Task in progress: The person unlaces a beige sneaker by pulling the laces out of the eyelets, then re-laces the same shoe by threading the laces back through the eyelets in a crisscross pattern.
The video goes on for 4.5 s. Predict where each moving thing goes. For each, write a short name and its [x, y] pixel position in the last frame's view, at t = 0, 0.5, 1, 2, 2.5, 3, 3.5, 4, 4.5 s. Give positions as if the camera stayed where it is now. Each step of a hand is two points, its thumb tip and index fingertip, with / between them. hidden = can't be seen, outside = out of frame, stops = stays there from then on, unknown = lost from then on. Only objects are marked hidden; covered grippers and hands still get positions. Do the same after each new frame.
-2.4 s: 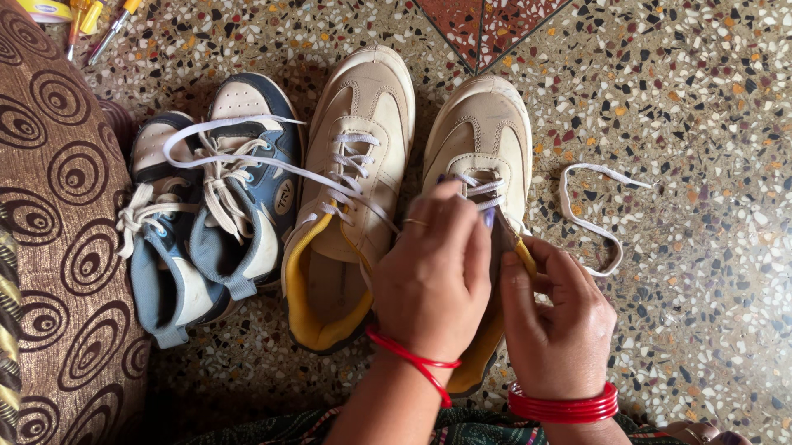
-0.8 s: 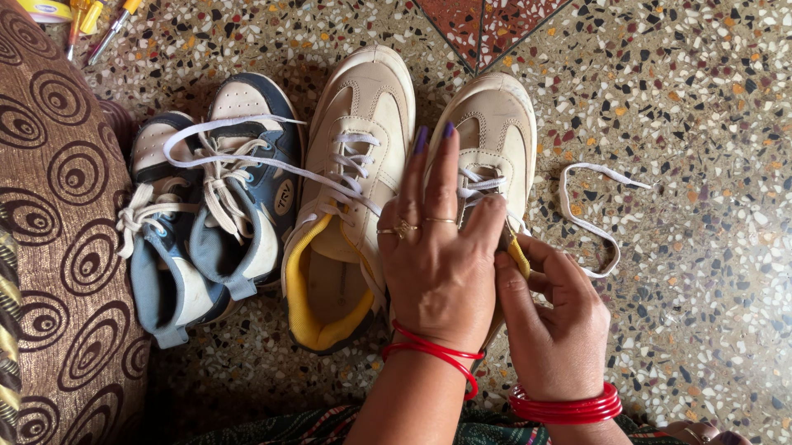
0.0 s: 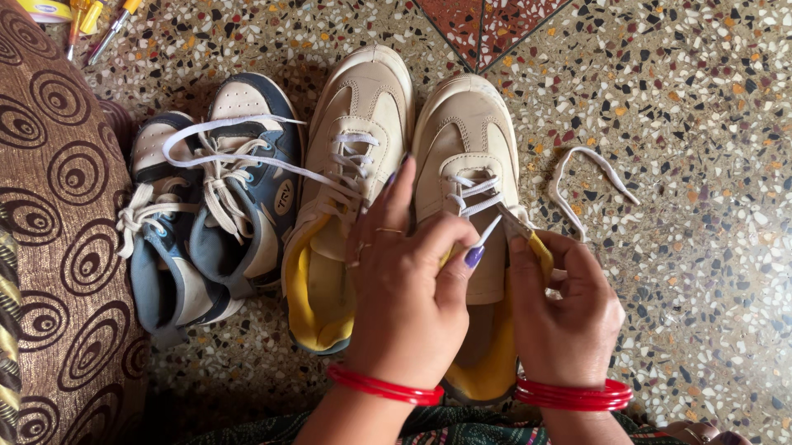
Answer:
beige sneaker with yellow lining: [483, 222] [477, 228] [475, 222] [465, 241] [491, 236] [491, 230] [492, 236] [489, 236] [467, 246]
white shoelace: [478, 195] [471, 200] [472, 199] [451, 215] [471, 197] [480, 207] [484, 199] [469, 198] [461, 217]
left hand: [462, 249]/[460, 238] [467, 250]/[459, 229] [473, 248]/[465, 237] [399, 227]/[384, 215] [473, 235]/[471, 218] [432, 224]/[434, 213] [450, 251]/[451, 230] [476, 232]/[470, 227] [399, 248]/[383, 261]
right hand: [520, 247]/[532, 241] [496, 264]/[513, 235] [492, 274]/[505, 231] [508, 260]/[521, 239] [502, 262]/[515, 237] [521, 248]/[537, 231] [514, 253]/[528, 238] [504, 271]/[508, 243] [509, 267]/[514, 249]

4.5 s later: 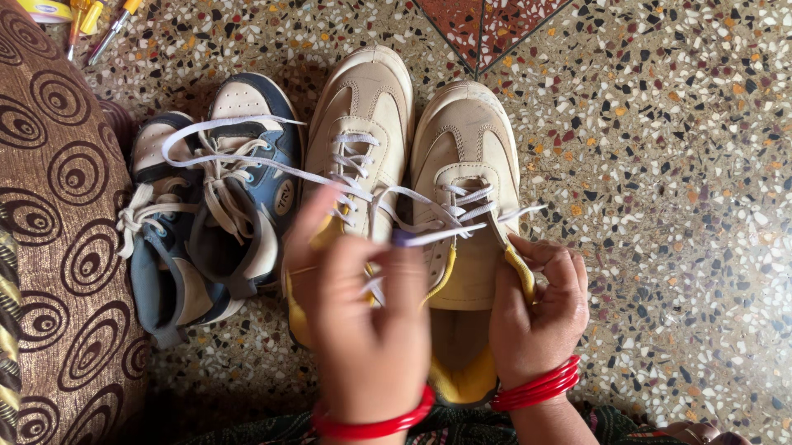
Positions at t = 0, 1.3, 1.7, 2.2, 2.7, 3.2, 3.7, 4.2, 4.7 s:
beige sneaker with yellow lining: [468, 245] [486, 236] [484, 238] [477, 232] [465, 241] [465, 241] [464, 241] [475, 234] [483, 240]
white shoelace: [463, 215] [468, 193] [465, 197] [463, 204] [474, 201] [493, 215] [469, 192] [498, 194] [503, 211]
left hand: [401, 245]/[384, 259] [473, 230]/[472, 211] [459, 249]/[468, 226] [471, 260]/[470, 239] [489, 234]/[465, 183] [421, 252]/[374, 163] [453, 278]/[419, 205] [463, 280]/[460, 207] [454, 260]/[427, 206]
right hand: [510, 266]/[514, 247] [502, 267]/[505, 239] [503, 269]/[505, 241] [499, 258]/[506, 235] [522, 236]/[503, 219] [681, 191]/[680, 173] [483, 244]/[476, 203] [490, 229]/[496, 212] [569, 209]/[570, 212]

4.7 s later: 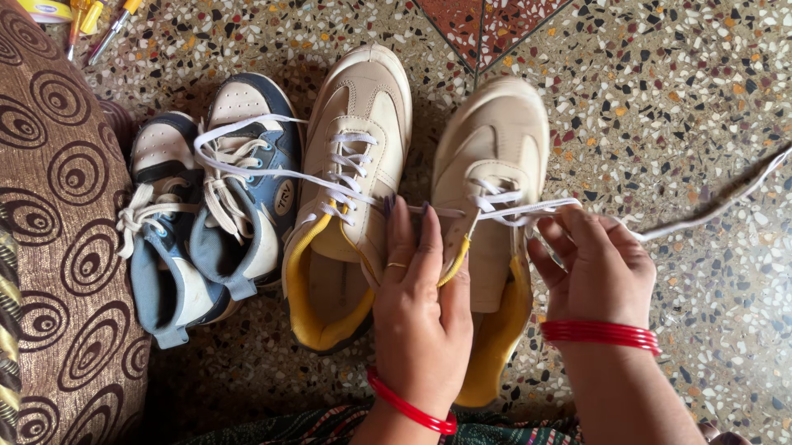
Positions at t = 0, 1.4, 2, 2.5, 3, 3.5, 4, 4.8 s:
beige sneaker with yellow lining: [485, 241] [473, 238] [469, 236] [480, 235] [462, 235] [464, 236] [471, 234] [473, 234]
white shoelace: [505, 210] [492, 201] [494, 198] [510, 216] [477, 193] [483, 190] [486, 200] [495, 200]
left hand: [455, 261]/[428, 206] [464, 279]/[459, 263] [451, 275]/[440, 260] [446, 265]/[434, 254] [437, 265]/[432, 252] [442, 260]/[436, 249] [436, 267]/[428, 247] [459, 278]/[450, 261]
right hand: [571, 209]/[572, 212] [489, 235]/[499, 214] [493, 226]/[497, 214] [636, 214]/[645, 208] [475, 240]/[480, 203] [484, 234]/[485, 202] [556, 213]/[572, 215] [491, 243]/[497, 219]

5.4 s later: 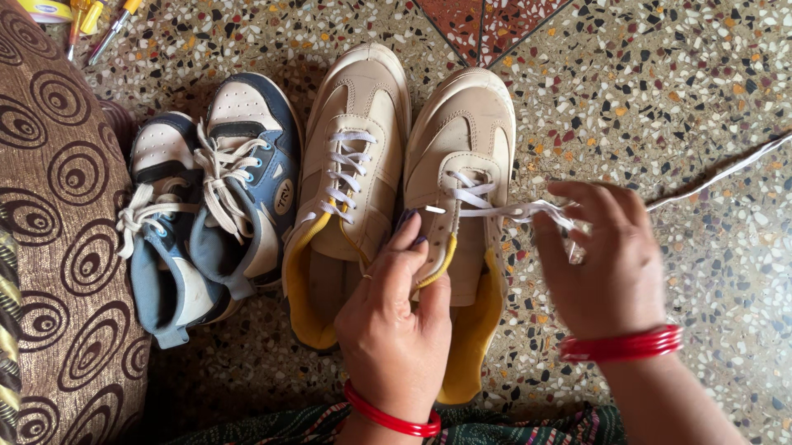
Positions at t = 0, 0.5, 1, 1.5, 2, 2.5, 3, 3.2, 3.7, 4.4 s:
beige sneaker with yellow lining: [460, 237] [465, 238] [464, 234] [481, 242] [481, 242] [481, 242] [481, 242] [481, 242] [495, 242] [500, 243]
white shoelace: [489, 208] [492, 196] [507, 207] [486, 199] [490, 198] [460, 197] [478, 189] [479, 191] [486, 193] [486, 195]
left hand: [434, 265]/[422, 253] [452, 267]/[442, 256] [439, 261]/[427, 253] [458, 253]/[456, 203] [440, 185]/[430, 177] [263, 176]/[195, 137] [471, 238]/[486, 191] [476, 234]/[488, 198] [465, 231]/[476, 196] [471, 241]/[491, 204]
right hand: [540, 216]/[553, 199] [500, 232]/[507, 219] [681, 185]/[684, 197] [568, 218]/[578, 198] [554, 233]/[563, 229] [565, 222]/[573, 219] [508, 251]/[514, 240] [498, 261]/[509, 240] [514, 256]/[526, 230] [520, 257]/[528, 233]

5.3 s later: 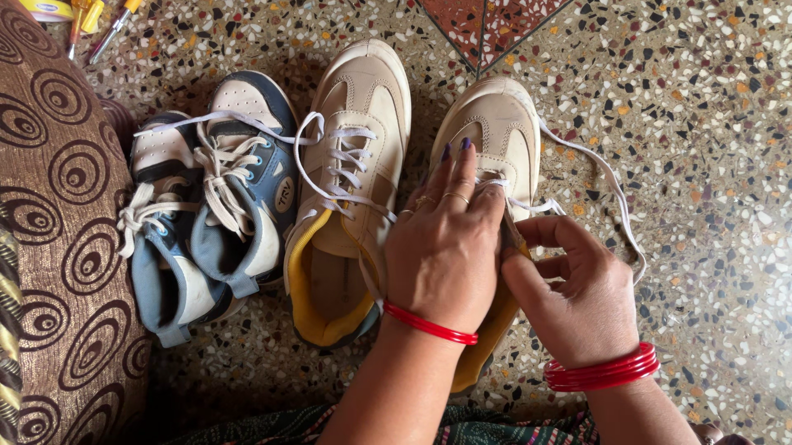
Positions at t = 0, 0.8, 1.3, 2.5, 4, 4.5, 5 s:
beige sneaker with yellow lining: [506, 229] [491, 232] [501, 229] [493, 225] [496, 233] [481, 240] [512, 232]
white shoelace: [493, 182] [487, 184] [491, 184] [486, 184] [492, 183] [463, 198] [490, 194]
left hand: [488, 205]/[491, 186] [465, 185]/[459, 179] [481, 237]/[497, 191] [464, 206]/[464, 190] [476, 207]/[477, 198] [307, 157]/[323, 166] [496, 229]/[496, 197]
right hand: [514, 258]/[517, 234] [520, 251]/[525, 236] [518, 247]/[526, 231] [512, 239]/[526, 223] [518, 236]/[531, 236] [531, 242]/[543, 241] [527, 249]/[542, 236]

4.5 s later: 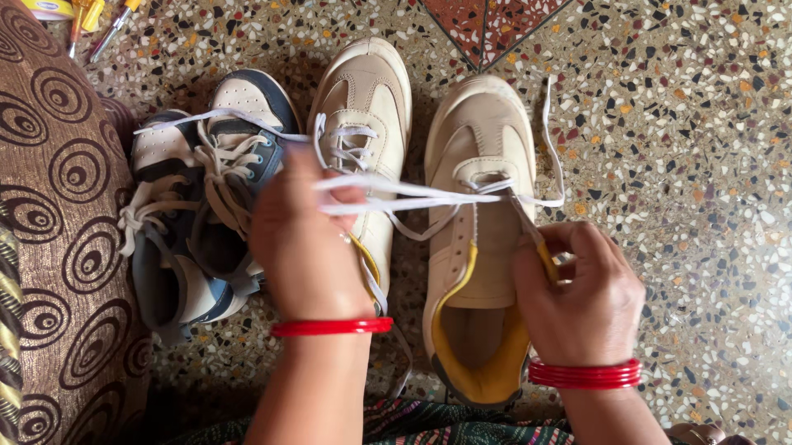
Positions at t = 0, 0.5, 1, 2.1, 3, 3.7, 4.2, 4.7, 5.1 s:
beige sneaker with yellow lining: [483, 240] [513, 232] [509, 234] [515, 230] [530, 219] [531, 214] [532, 214] [500, 235] [474, 247]
white shoelace: [464, 198] [491, 194] [491, 192] [505, 197] [511, 192] [492, 185] [506, 183] [485, 197] [449, 217]
left hand: [307, 157]/[323, 165] [497, 229]/[497, 197] [485, 226]/[482, 209] [493, 239]/[499, 204] [505, 232]/[503, 214] [502, 208]/[517, 171] [506, 213]/[510, 198] [380, 208]/[373, 191] [320, 229]/[301, 209]
right hand: [531, 242]/[543, 241] [527, 249]/[542, 236] [521, 251]/[540, 231] [509, 261]/[528, 251] [529, 252]/[546, 245] [531, 245]/[545, 238] [530, 245]/[545, 237] [542, 241]/[559, 244] [513, 261]/[522, 245]

